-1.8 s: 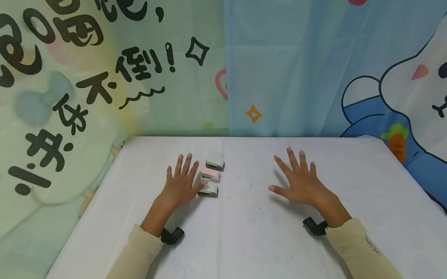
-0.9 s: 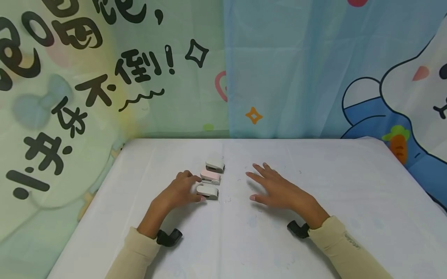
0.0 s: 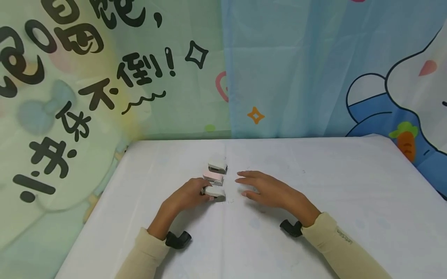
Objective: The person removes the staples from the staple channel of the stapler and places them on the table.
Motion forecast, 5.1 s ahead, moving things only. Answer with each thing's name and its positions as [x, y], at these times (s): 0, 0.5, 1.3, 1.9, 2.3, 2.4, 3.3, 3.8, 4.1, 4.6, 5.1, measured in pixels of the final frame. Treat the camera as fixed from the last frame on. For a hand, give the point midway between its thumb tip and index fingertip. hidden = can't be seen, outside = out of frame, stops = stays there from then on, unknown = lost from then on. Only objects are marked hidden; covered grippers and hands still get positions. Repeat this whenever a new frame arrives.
white mini stapler: [214, 192] [235, 197] [237, 200] [244, 201] [242, 202] [241, 203] [237, 204] [236, 204] [237, 204] [248, 201] [248, 202]
small strip of silver staples: hidden hidden hidden hidden hidden hidden hidden hidden hidden [249, 185] [252, 171]
left hand: [221, 194] [241, 200] [243, 202] [243, 203] [244, 204] stops
right hand: [248, 186] [247, 192] [250, 196] [263, 199] [254, 188] [250, 189] [251, 204] [249, 204] [252, 201] [261, 185] [264, 171]

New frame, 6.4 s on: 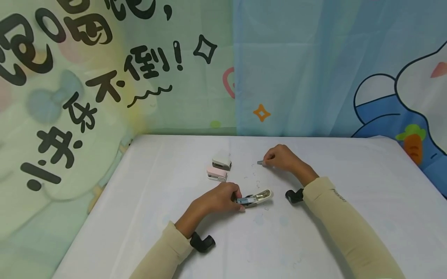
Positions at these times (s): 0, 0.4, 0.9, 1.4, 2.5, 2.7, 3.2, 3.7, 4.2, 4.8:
white mini stapler: [253, 198] [256, 197] [259, 197] [258, 194] [292, 171] [296, 167] [304, 159] [310, 159] [313, 161] [305, 164]
left hand: [250, 203] [250, 203] [250, 203] [251, 203] [279, 183] [282, 180] [289, 176] [294, 170] [292, 169] [289, 159]
right hand: [272, 163] [273, 161] [275, 159] [270, 185] [289, 165] [294, 161] [305, 157] [315, 158] [317, 162] [307, 153]

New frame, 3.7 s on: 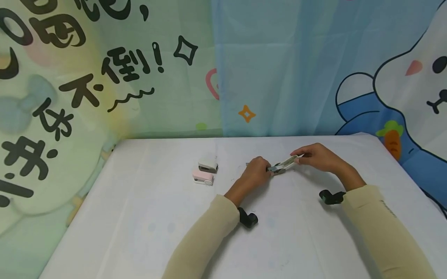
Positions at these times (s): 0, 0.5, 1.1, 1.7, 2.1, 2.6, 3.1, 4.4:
white mini stapler: [284, 164] [287, 167] [278, 172] stops
left hand: [279, 170] [278, 168] [274, 159] [255, 161] [245, 164] [236, 161] [221, 157] [218, 176]
right hand: [300, 157] [301, 161] [291, 152] [264, 160] [249, 166] [236, 165] [221, 165] [222, 176]

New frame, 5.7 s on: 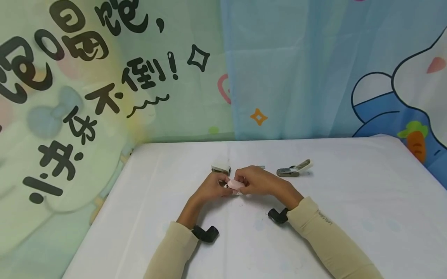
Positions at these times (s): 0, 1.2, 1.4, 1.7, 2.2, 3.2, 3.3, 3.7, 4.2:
right hand: [246, 186] [255, 186] [260, 187] [260, 187] [248, 189] [246, 188] [245, 188] [242, 186] [245, 184]

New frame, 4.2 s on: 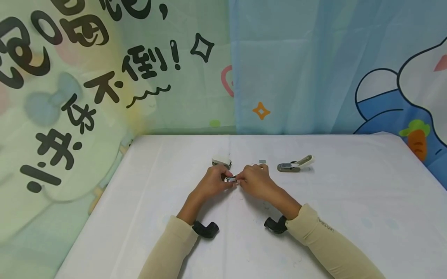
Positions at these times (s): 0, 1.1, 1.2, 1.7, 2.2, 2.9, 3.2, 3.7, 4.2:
pink mini stapler: [232, 179] [236, 179] [236, 179] [236, 179] [236, 179] [238, 178] [237, 179] [239, 178] [252, 182]
small strip of silver staples: hidden [238, 168] [242, 167] [256, 165] [258, 169] stops
left hand: [242, 180] [242, 182] [242, 182] [236, 182] [235, 182] [235, 182] [235, 183] [238, 183] [251, 185]
right hand: [246, 178] [251, 170] [254, 167] [267, 165] [270, 168] [274, 169] [271, 163] [262, 171] [273, 174]

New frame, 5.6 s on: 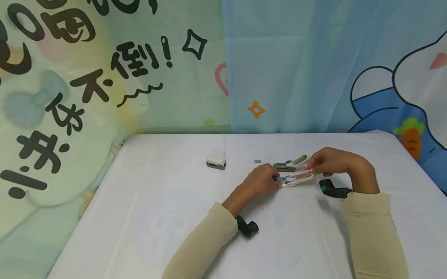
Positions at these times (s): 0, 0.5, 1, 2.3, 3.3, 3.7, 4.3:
white mini stapler: [216, 162] [216, 162] [214, 162] [236, 191] [238, 196] [234, 197] [231, 197]
left hand: [287, 179] [254, 156] [220, 160] [245, 194] stops
right hand: [315, 171] [305, 151] [261, 155] [251, 190] [254, 188] [251, 194] [249, 193]

